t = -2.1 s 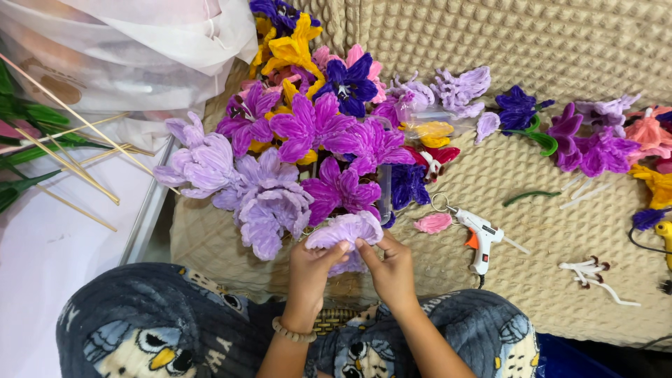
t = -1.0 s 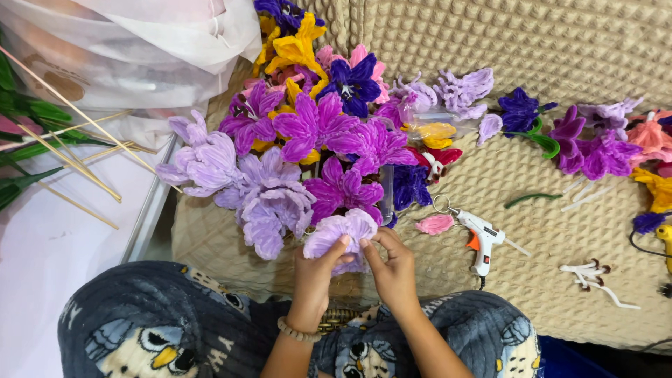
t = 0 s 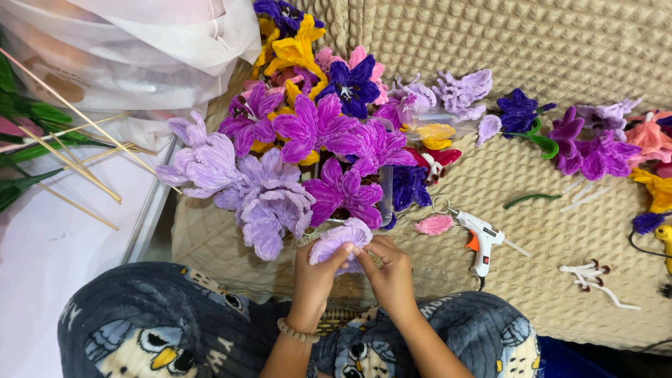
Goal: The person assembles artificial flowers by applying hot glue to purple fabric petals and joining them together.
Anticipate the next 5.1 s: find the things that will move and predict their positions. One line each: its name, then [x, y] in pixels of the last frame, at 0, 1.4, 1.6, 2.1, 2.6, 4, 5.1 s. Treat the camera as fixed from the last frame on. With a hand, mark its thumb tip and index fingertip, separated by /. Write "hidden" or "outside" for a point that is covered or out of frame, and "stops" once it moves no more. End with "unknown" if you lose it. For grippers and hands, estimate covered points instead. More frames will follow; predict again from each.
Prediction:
lavender petal section: [341, 238] [342, 236] [342, 238] [346, 235] [353, 251] [379, 223] [394, 261]
left hand: [349, 244]/[350, 243] [349, 246]/[344, 239] [349, 247]/[344, 238] [356, 250]/[350, 240] [366, 267]/[358, 262] [358, 243]/[356, 232] [349, 249]/[348, 245]
right hand: [354, 249]/[351, 256] [354, 245]/[350, 245] [352, 247]/[348, 246] [354, 252]/[351, 257] [357, 266]/[353, 265] [389, 241]/[391, 231] [394, 256]/[389, 240]

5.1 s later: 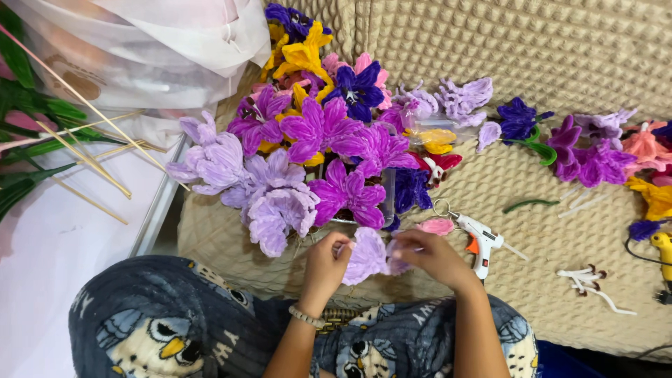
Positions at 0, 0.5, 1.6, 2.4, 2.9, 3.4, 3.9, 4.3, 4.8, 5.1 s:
lavender petal section: [398, 256] [394, 244] stops
lavender petal section: [363, 255] [364, 233] [325, 223] [336, 224] [336, 224] [336, 224] [338, 224] [342, 226] [329, 218] [330, 218]
white hot glue gun: [481, 236] [481, 236] [480, 201] [415, 210] [411, 212] [416, 209] [422, 204] [434, 195] [474, 226] [474, 231]
left hand: [353, 247]/[351, 244] [379, 261]/[371, 224] [349, 236]/[341, 240] [355, 234]/[348, 241] [355, 234]/[349, 241] [356, 235]/[349, 242] [357, 236]/[350, 242] [361, 239]/[354, 243] [347, 232]/[344, 234] [351, 229]/[348, 232]
right hand: [396, 255]/[392, 239] [372, 255]/[366, 250] [462, 229]/[487, 230] [409, 230]/[436, 221] [418, 228]/[435, 227] [426, 221]/[440, 222] [435, 218]/[447, 222] [422, 221]/[453, 217] [482, 238]/[489, 243] [422, 253]/[421, 237]

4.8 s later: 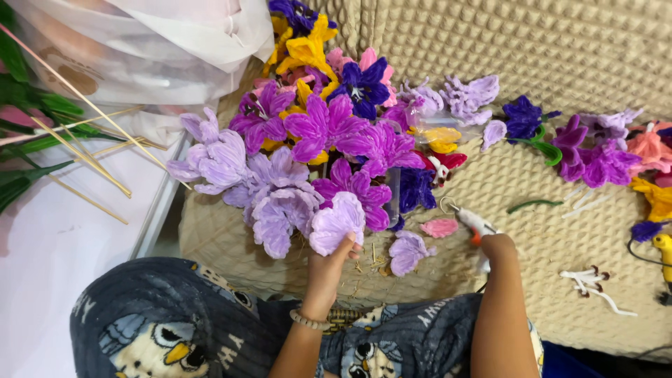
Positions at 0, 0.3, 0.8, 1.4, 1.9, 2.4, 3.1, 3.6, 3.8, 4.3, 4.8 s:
lavender petal section: [408, 252] [407, 251] [420, 241] [409, 216] [403, 221] [401, 224] [396, 233] [395, 238] [395, 238] [421, 221] [393, 236]
lavender petal section: [338, 223] [341, 222] [351, 231] [355, 245] [353, 248] [354, 245] [360, 262] [355, 268] [355, 268] [373, 224] [332, 234]
left hand: [354, 234]/[350, 237] [358, 232]/[354, 234] [304, 223]/[354, 218] [346, 239]/[347, 236] [344, 242]/[347, 246] [345, 243]/[348, 248] [366, 247]/[360, 248] [360, 253]/[355, 254] [359, 253]/[356, 255] [377, 253]/[363, 221] [353, 238]/[333, 221]
right hand: [485, 238]/[492, 244] [426, 254]/[425, 237] [422, 255]/[425, 249] [391, 228]/[403, 225] [384, 229]/[393, 228] [379, 233]/[386, 220] [373, 243]/[377, 230] [370, 253]/[375, 237] [370, 253]/[374, 236] [390, 227]/[397, 213] [366, 243]/[374, 223]

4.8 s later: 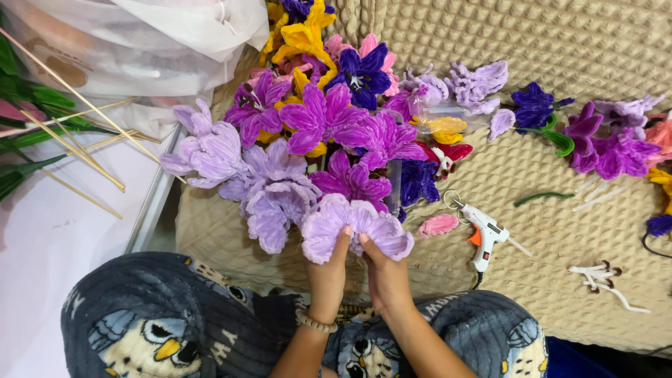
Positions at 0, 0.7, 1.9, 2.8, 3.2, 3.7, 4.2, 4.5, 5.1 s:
lavender petal section: [384, 230] [391, 231] [393, 230] [393, 231] [393, 234] stops
lavender petal section: [327, 227] [340, 230] [343, 235] [344, 236] [344, 242] [351, 247] [341, 248] [338, 248] [334, 244]
left hand: [348, 231]/[328, 214] [358, 239]/[350, 228] [357, 241]/[355, 239] [361, 241]/[355, 235] [361, 241]/[353, 234] [367, 245]/[357, 231] [362, 246]/[345, 231] [360, 246]/[347, 231] [354, 241]/[345, 229]
right hand: [361, 236]/[371, 216] [370, 234]/[375, 217] [373, 232]/[382, 215] [372, 233]/[379, 215] [374, 234]/[377, 220] [380, 238]/[380, 227] [379, 236]/[381, 224] stops

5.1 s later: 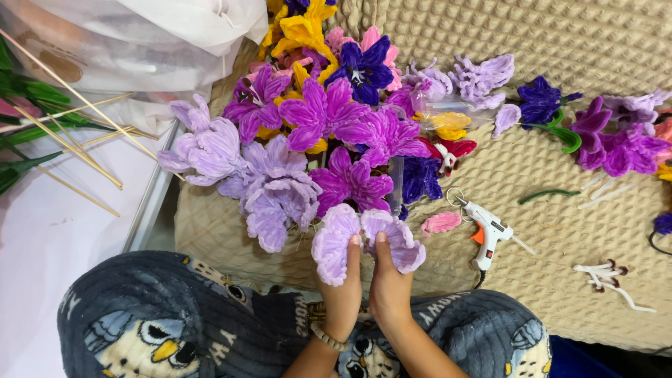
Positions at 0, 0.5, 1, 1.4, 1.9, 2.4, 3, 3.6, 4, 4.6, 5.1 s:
lavender petal section: [335, 243] [343, 245] [344, 241] [348, 242] [348, 241] [351, 245] [341, 245] stops
left hand: [355, 240]/[346, 227] [363, 242]/[351, 233] [366, 242]/[350, 229] [366, 245]/[357, 234] [366, 243]/[359, 232] [373, 245]/[366, 234] [368, 245]/[354, 228] [365, 242]/[350, 223] [368, 245]/[357, 227] [363, 244]/[348, 229] [364, 245]/[354, 231]
right hand: [381, 235]/[387, 220] [382, 236]/[386, 221] [378, 236]/[380, 223] [379, 236]/[383, 223] [380, 235]/[385, 222] [383, 236]/[385, 223] [377, 239]/[380, 226] [376, 237]/[378, 223] [377, 236]/[379, 223] [374, 236]/[373, 225] [372, 237]/[372, 226]

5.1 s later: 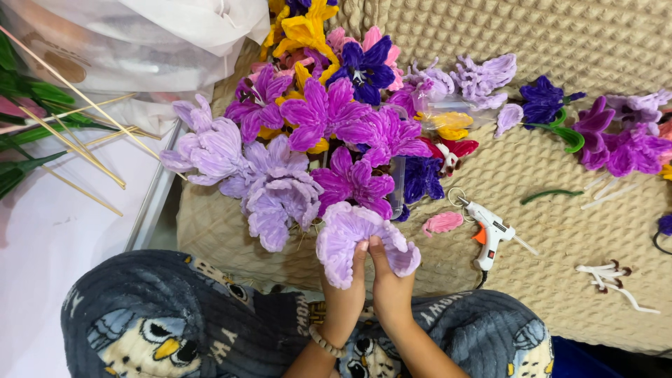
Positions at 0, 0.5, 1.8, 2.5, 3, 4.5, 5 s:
lavender petal section: [340, 243] [336, 242] [346, 241] [342, 253] [341, 255] stops
left hand: [365, 246]/[355, 232] [361, 242]/[352, 226] [384, 252]/[364, 221] [358, 249]/[345, 217] [360, 240]/[345, 213] [353, 238]/[345, 221] [352, 238]/[347, 221]

